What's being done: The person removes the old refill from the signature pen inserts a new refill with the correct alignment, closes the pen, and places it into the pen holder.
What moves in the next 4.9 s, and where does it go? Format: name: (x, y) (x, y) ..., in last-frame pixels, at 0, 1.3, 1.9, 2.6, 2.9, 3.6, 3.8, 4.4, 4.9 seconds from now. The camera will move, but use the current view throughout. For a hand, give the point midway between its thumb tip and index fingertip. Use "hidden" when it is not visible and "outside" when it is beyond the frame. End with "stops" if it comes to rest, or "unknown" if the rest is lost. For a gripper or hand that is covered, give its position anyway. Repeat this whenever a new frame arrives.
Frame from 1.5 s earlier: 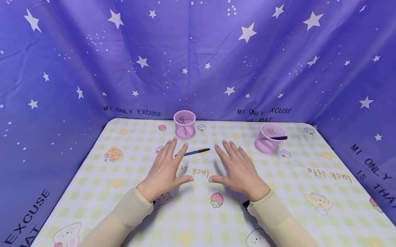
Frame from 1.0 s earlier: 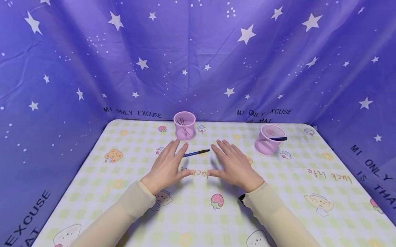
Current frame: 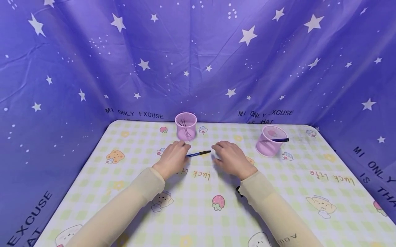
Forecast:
blue pen barrel: (192, 155) (195, 154) (196, 154) (197, 155) (198, 156) (198, 154) (199, 154) (201, 155) (203, 155)
left hand: (193, 154) (197, 156) (196, 155) (196, 156) (196, 157) (199, 155) (199, 155) (202, 156) (203, 156)

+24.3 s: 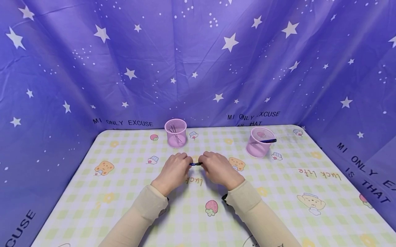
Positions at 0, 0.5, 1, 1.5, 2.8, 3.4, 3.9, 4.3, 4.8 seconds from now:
blue pen barrel: (192, 164) (191, 164) (191, 164) (190, 165) (188, 164) (185, 163) (183, 162) (181, 161) (177, 162)
left hand: (195, 166) (194, 166) (194, 166) (194, 166) (191, 166) (188, 165) (187, 164) (185, 164) (181, 164)

